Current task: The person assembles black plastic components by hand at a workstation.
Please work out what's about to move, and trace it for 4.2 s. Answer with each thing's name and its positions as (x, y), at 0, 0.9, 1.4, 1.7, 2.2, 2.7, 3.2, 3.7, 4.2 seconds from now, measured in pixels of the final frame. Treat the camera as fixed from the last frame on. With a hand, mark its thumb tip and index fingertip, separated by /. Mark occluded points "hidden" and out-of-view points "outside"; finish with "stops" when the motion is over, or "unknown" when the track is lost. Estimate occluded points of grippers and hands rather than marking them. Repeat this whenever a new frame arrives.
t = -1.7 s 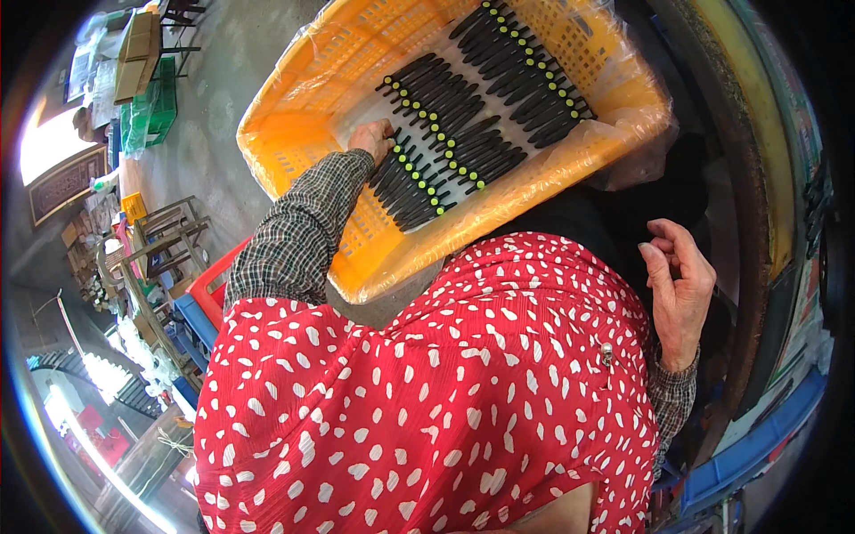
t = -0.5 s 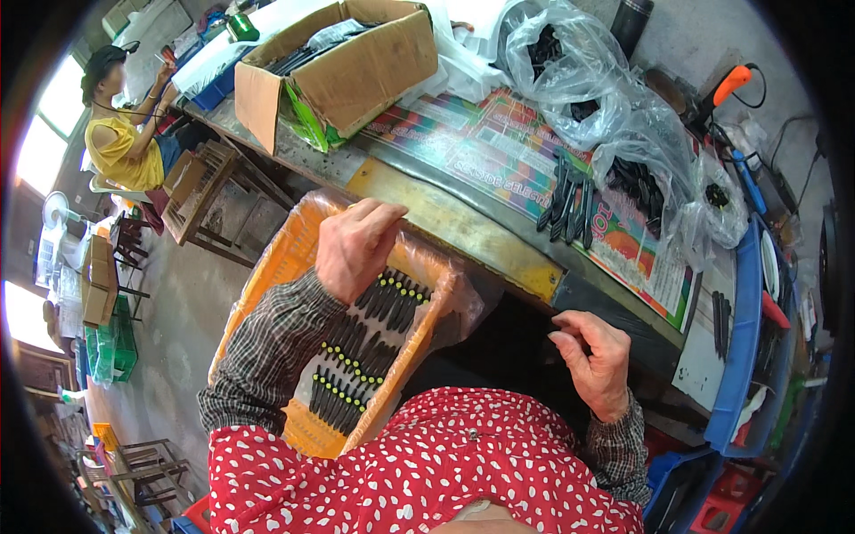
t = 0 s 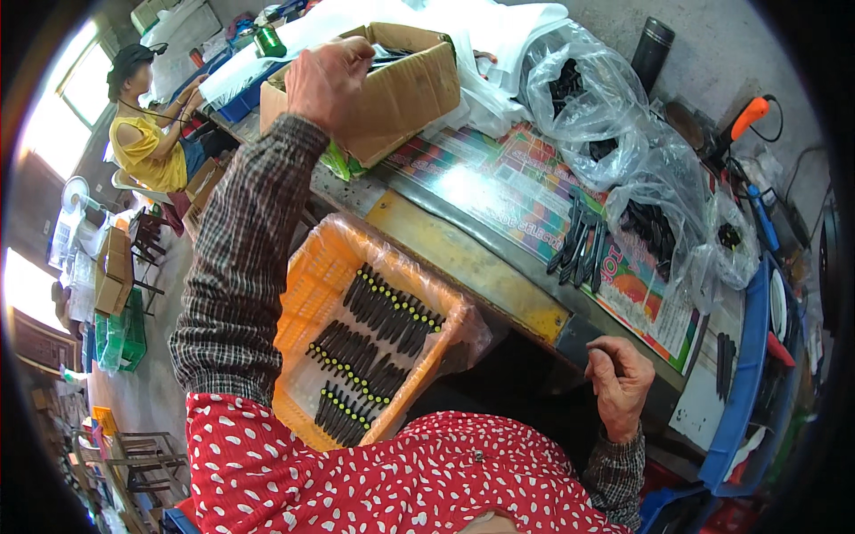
bunch of black plastic compass legs: hidden hidden hidden hidden hidden (327, 39) (297, 27) outside (514, 177)
left hand: (364, 61)/(366, 53) (319, 90)/(320, 78) (323, 95)/(318, 81) (326, 93)/(320, 81) (325, 81)/(323, 75) (320, 57)/(309, 51) (296, 48)/(284, 45) outside (491, 157)/(508, 158)

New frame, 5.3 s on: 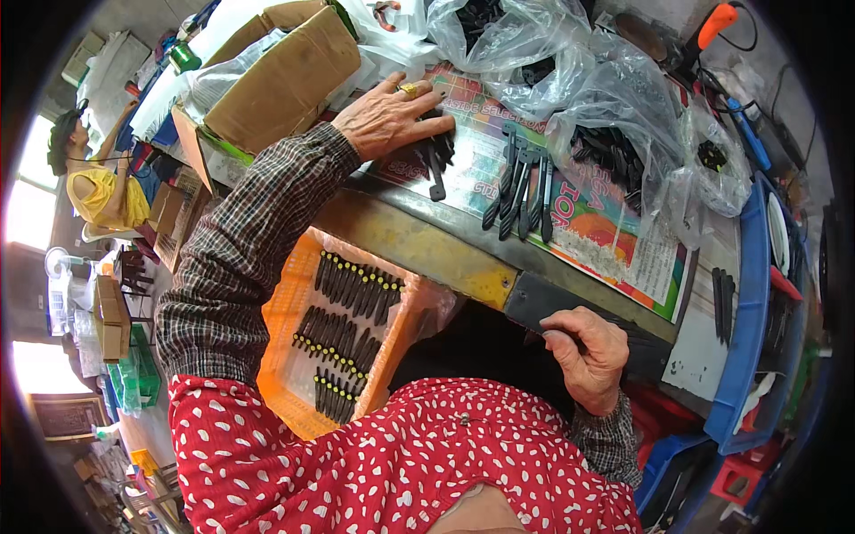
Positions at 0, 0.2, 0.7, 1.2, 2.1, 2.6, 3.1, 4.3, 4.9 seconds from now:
black round-headed compass leg: hidden hidden (402, 124) (402, 124) (395, 115) (418, 138) (514, 276) (543, 361) (545, 361)
small black compass leg tip: hidden hidden hidden hidden hidden (622, 160) (593, 297) (565, 363) (562, 364)
left hand: (420, 125)/(451, 119) (404, 113)/(444, 106) (394, 115)/(385, 108) (410, 106)/(390, 105) (393, 118)/(390, 116) (415, 142)/(419, 140) (506, 288)/(507, 272) (531, 369)/(542, 359) (528, 368)/(543, 357)
right hand: (546, 335)/(550, 323) (544, 330)/(547, 320) (541, 323)/(546, 313) (563, 302)/(571, 290) (611, 156)/(622, 149) (622, 168)/(630, 156) (592, 303)/(600, 282) (571, 372)/(578, 351) (568, 374)/(569, 358)

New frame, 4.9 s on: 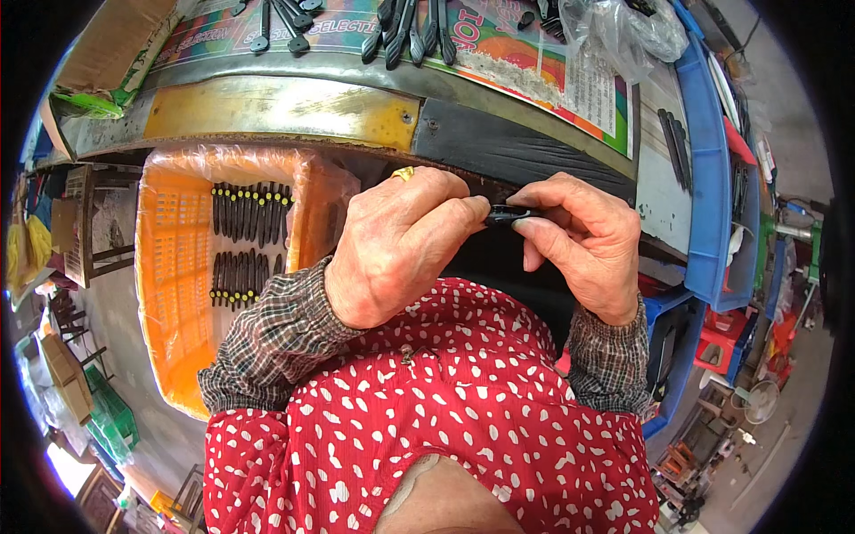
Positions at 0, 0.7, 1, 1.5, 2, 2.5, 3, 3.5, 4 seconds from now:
black round-headed compass leg: (485, 214) (480, 217) (479, 216) (471, 219) (457, 217) (484, 178) (469, 130) (458, 122) (456, 93)
small black compass leg tip: (510, 214) (502, 218) (502, 217) (507, 218) (522, 223) (563, 214) (533, 187) (473, 205) (451, 163)
black pointed compass leg: hidden hidden hidden hidden (682, 146) (682, 146) (682, 146) (670, 130) (662, 135)
left hand: (466, 228)/(481, 205) (465, 230)/(477, 206) (465, 226)/(474, 206) (468, 229)/(475, 208) (473, 229)/(476, 200) (478, 182)/(478, 157) (469, 116)/(477, 111) (467, 98)/(484, 95) (482, 81)/(477, 87)
right hand: (522, 225)/(517, 204) (519, 227)/(517, 213) (515, 227)/(515, 211) (502, 232)/(505, 211) (508, 232)/(519, 211) (532, 217)/(547, 198) (597, 161)/(611, 140) (670, 143)/(677, 142) (668, 154)/(674, 153)

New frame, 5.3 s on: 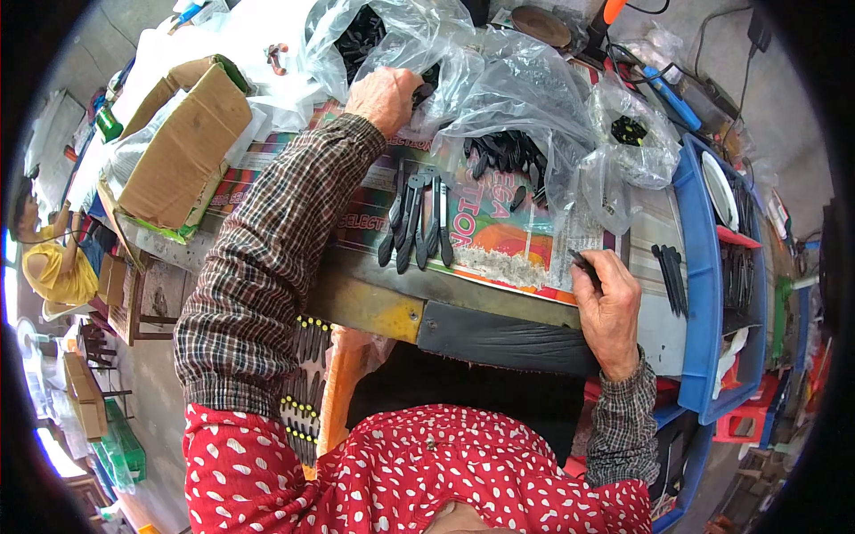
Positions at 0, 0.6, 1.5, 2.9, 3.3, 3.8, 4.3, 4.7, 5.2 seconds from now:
black round-headed compass leg: hidden (413, 79) (460, 308) (461, 344) (464, 347) (456, 347) (454, 347) (453, 348) (442, 358)
black pointed compass leg: (586, 268) (587, 269) (530, 339) (507, 374) (502, 374) (493, 374) (490, 392) (491, 394) (496, 387)
small black hinge insert with pin: hidden hidden (495, 321) (500, 360) (496, 361) (489, 355) (485, 363) (484, 363) (490, 352)
left hand: (409, 94)/(418, 85) (410, 91)/(410, 79) (483, 321)/(487, 310) (488, 355)/(484, 352) (486, 355)/(488, 347) (480, 351)/(482, 345) (477, 355)/(479, 349) (474, 357)/(477, 348) (444, 369)/(459, 340)
right hand: (581, 271)/(586, 258) (580, 271)/(585, 262) (530, 349)/(535, 332) (501, 379)/(500, 368) (496, 378)/(495, 371) (489, 377)/(487, 374) (482, 384)/(483, 379) (482, 390)/(484, 386) (486, 389)/(486, 375)

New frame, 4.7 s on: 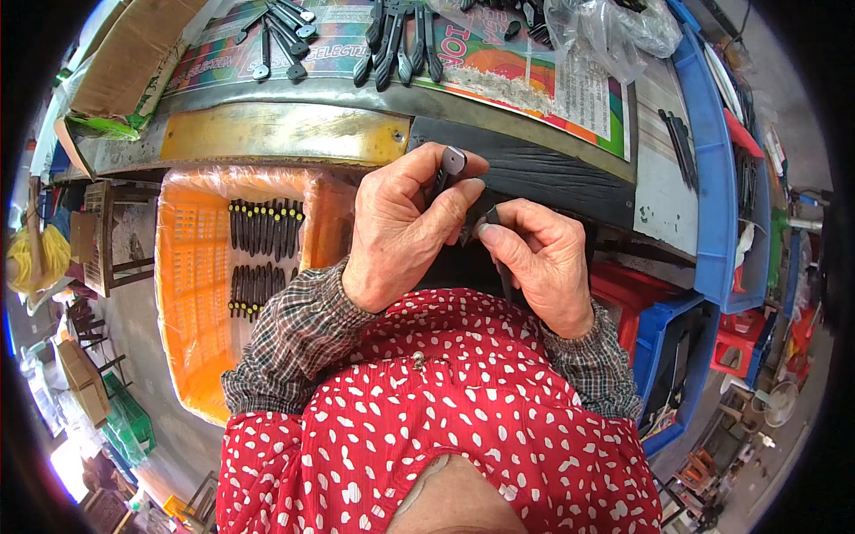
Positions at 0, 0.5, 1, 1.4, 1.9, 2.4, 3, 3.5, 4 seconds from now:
black round-headed compass leg: (444, 178) (430, 190) (431, 205) (454, 220) (471, 224) (475, 232) (480, 235) (487, 220) (453, 173)
small black hinge insert with pin: (485, 198) (491, 185) (496, 185) (495, 186) (490, 183) (489, 185) (503, 205) (512, 205) (480, 153)
left hand: (472, 186)/(475, 177) (434, 200)/(451, 168) (436, 209)/(441, 205) (451, 227)/(455, 221) (474, 228)/(480, 218) (476, 229)/(484, 222) (483, 250)/(480, 239) (490, 236)/(490, 231) (452, 188)/(460, 187)
right hand: (484, 233)/(485, 234) (490, 232)/(487, 219) (489, 239)/(495, 189) (486, 243)/(494, 188) (480, 246)/(489, 186) (477, 251)/(488, 187) (491, 224)/(497, 212) (503, 214)/(507, 211) (477, 161)/(483, 157)

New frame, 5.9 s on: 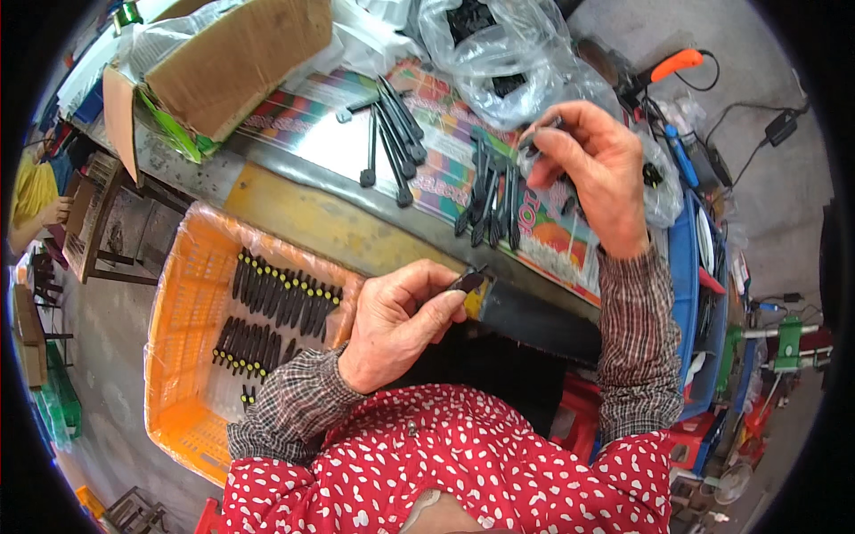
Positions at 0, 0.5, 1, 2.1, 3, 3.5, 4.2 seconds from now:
black round-headed compass leg: (458, 287) (503, 336) (528, 360) (504, 378) (503, 381) (517, 387) (510, 386)
small black hinge insert with pin: (481, 270) (526, 322) (551, 347) hidden hidden hidden hidden
black round compass cap with stem: (534, 139) (571, 307) (573, 345) (541, 374) (536, 377) (540, 383) (529, 380)
left hand: (458, 301)/(461, 291) (501, 345)/(502, 340) (527, 367)/(528, 365) (515, 383)/(521, 373) (510, 390)/(518, 377) (509, 394)/(524, 382) (515, 391)/(513, 392)
right hand: (544, 129)/(539, 125) (589, 307)/(579, 286) (587, 345)/(585, 329) (559, 370)/(555, 360) (551, 377)/(549, 367) (560, 385)/(555, 371) (540, 370)/(534, 359)

